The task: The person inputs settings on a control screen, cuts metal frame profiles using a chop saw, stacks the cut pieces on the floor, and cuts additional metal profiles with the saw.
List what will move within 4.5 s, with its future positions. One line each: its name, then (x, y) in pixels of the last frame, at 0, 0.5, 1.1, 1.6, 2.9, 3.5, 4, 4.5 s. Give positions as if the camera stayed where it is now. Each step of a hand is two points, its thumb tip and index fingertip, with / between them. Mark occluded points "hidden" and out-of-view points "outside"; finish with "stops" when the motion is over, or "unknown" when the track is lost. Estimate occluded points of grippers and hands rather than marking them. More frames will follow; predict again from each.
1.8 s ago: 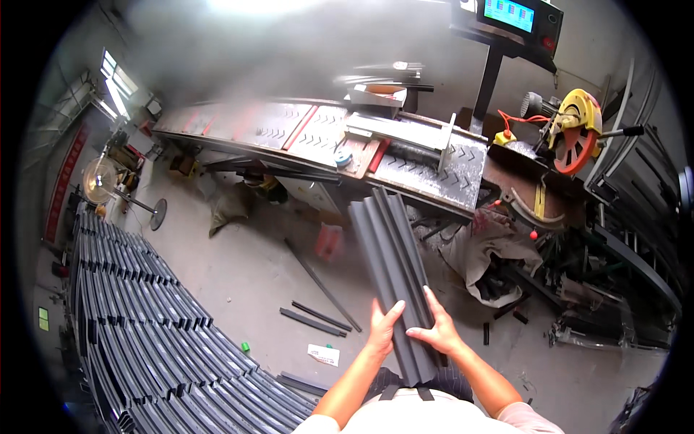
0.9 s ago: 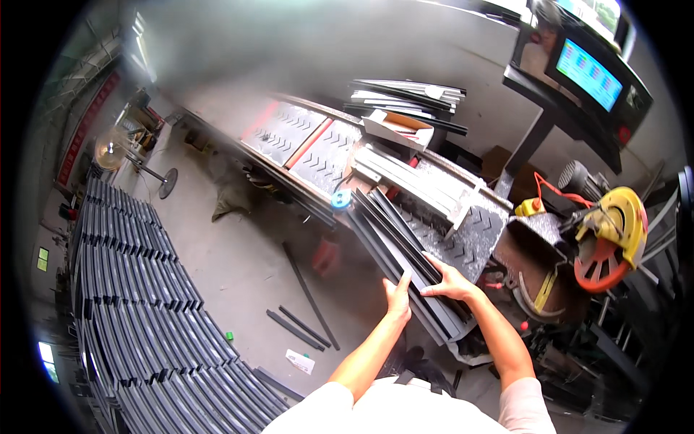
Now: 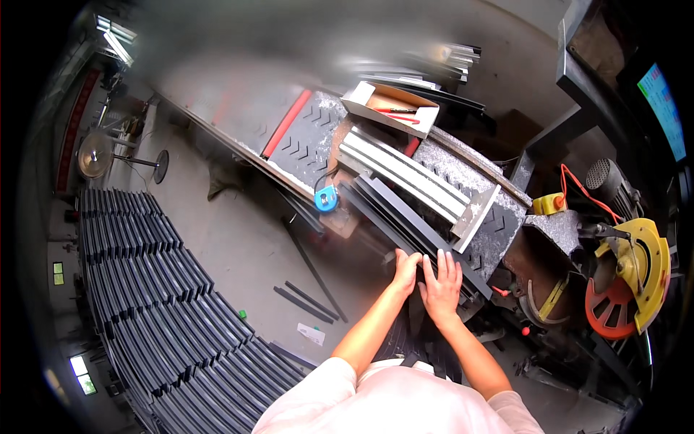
bundle of dark metal profiles: (412, 235) (412, 234) (404, 234) (403, 238) (390, 229) (399, 233) (406, 237) (405, 239)
dark metal profile: hidden hidden hidden hidden hidden (446, 207) (459, 224) (459, 240)
left hand: (418, 256)/(412, 244) (359, 266)/(344, 259) (425, 252)/(423, 250) (411, 245)/(422, 240) (401, 251)/(398, 251) (405, 245)/(404, 247) (408, 253)/(408, 253) (410, 259)/(403, 260)
right hand: (424, 281)/(426, 258) (435, 271)/(425, 254) (449, 289)/(474, 260) (449, 276)/(459, 259) (443, 278)/(448, 261) (481, 283)/(489, 270) (489, 301)/(498, 289) (490, 311)/(499, 299)

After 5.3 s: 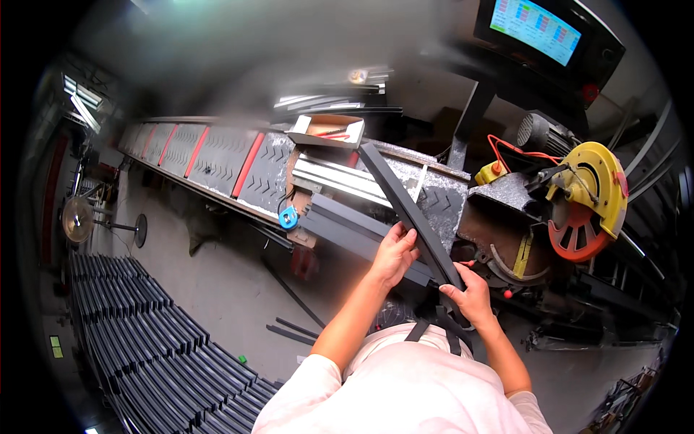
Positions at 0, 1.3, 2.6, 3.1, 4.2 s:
dark metal profile: (413, 215) (479, 236) (485, 218) stops
yellow chop saw head with lever: (588, 195) (588, 195) (588, 195) (588, 195) (553, 248)
left hand: (414, 229)/(419, 221) (459, 232)/(451, 217) (456, 213)/(456, 203) (449, 211)/(450, 198) (455, 208)/(456, 199)
right hand: (443, 288)/(453, 264) (499, 252)/(499, 243) (468, 268)/(471, 264) (657, 256)/(668, 244) (542, 338)/(546, 342)

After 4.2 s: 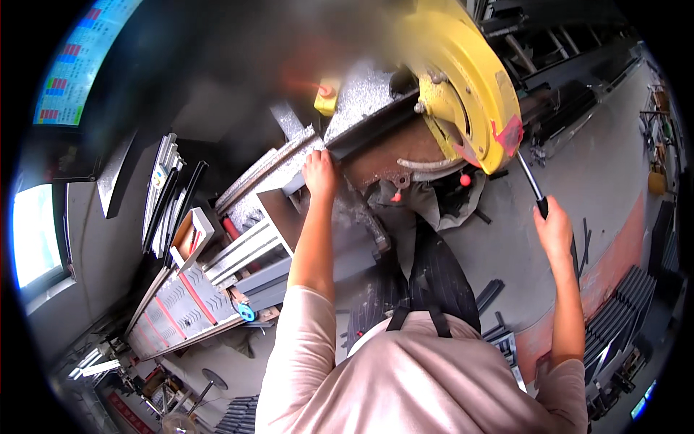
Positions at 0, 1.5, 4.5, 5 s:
bundle of dark metal profiles: (282, 280) (282, 280) (304, 270) (303, 274)
dark metal profile: (363, 136) (362, 137) (197, 283) (197, 283)
yellow chop saw head with lever: (466, 92) (468, 102) hidden (470, 16)
left hand: (335, 164)/(326, 157) (338, 165)/(329, 155) (298, 271)/(290, 255) (299, 268)/(294, 263)
right hand: (536, 207)/(545, 207) (515, 206)/(522, 206) unknown

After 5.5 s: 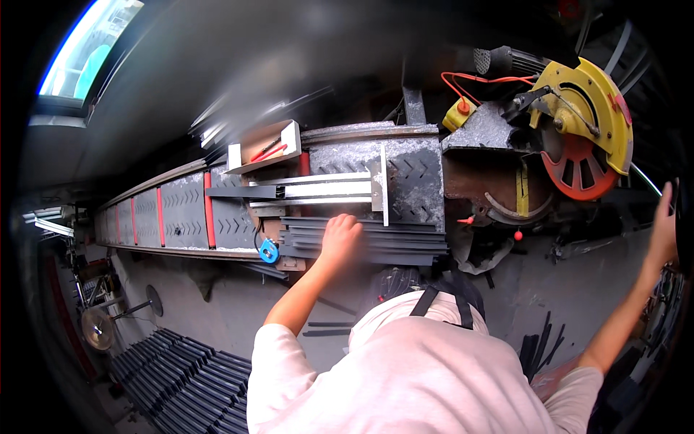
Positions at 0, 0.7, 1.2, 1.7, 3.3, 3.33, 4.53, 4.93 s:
bundle of dark metal profiles: (364, 241) (364, 242) (379, 236) stops
dark metal profile: hidden hidden (375, 248) (360, 215) hidden hidden hidden hidden
dark metal profile: hidden hidden (383, 263) (438, 297) (517, 222) (516, 226) (461, 181) (453, 163)
left hand: (359, 234)/(359, 230) (361, 235)/(363, 229) (362, 249)/(362, 246) (382, 253)/(378, 230) (520, 223)/(518, 236) (519, 225)/(517, 237) (444, 181)/(448, 172) (429, 162)/(428, 159)

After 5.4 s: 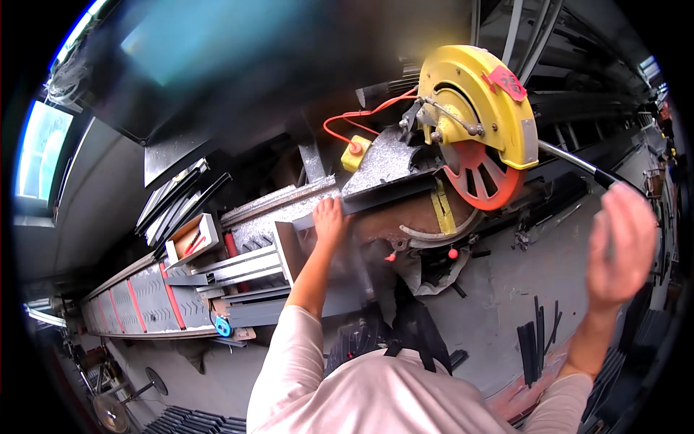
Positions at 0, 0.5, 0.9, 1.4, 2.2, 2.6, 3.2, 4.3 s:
dark metal profile: (371, 199) (368, 200) (371, 198) (369, 200) (370, 197) (370, 198) (370, 199) (346, 250)
yellow chop saw head with lever: (477, 114) (475, 116) (476, 159) (475, 170) (468, 175) (462, 178) (460, 179) hidden
left hand: (349, 217)/(337, 199) (341, 215)/(336, 204) (351, 216)/(338, 206) (347, 215)/(339, 204) (345, 214)/(337, 199) (345, 215)/(336, 200) (345, 215)/(338, 200) (310, 318)/(288, 303)
right hand: (597, 212)/(607, 190) (591, 191)/(595, 179) (540, 276)/(550, 258) (518, 282)/(527, 280) (505, 282)/(515, 282) (498, 283)/(507, 283) (494, 281)/(502, 281) unknown

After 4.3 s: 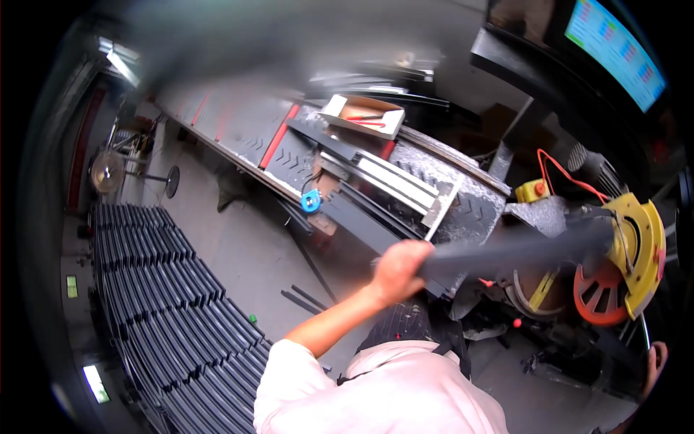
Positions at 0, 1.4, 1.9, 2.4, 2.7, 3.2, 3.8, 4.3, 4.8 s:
dark metal profile: (510, 255) (316, 158) stops
dark metal profile: hidden (384, 248) (385, 248) (418, 279) (520, 277) (505, 229) (508, 230) (511, 232) (516, 233)
yellow chop saw head with lever: hidden hidden hidden hidden (626, 255) (629, 260) (626, 260) (628, 263) (635, 272)
left hand: (422, 272)/(425, 246) (362, 235)/(351, 239) (367, 231)/(366, 232) (415, 286)/(418, 268) (517, 274)/(514, 265) (489, 221)/(484, 224) (482, 214)/(482, 212) (482, 217)/(486, 207) (491, 225)/(493, 210)

